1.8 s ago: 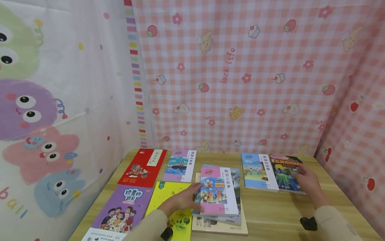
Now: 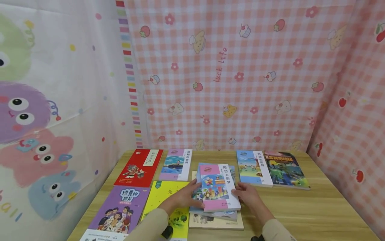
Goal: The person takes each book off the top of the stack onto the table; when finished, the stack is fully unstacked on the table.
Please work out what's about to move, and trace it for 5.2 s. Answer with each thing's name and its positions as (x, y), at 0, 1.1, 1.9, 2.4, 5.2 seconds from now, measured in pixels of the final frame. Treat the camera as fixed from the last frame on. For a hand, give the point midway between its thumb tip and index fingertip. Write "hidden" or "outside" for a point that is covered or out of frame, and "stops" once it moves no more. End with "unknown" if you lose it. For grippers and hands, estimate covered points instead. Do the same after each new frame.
pink and white picture book: (219, 186) (227, 189) (231, 187) (241, 181) (307, 212)
right hand: (233, 183) (238, 187) (241, 181) (252, 178) unknown

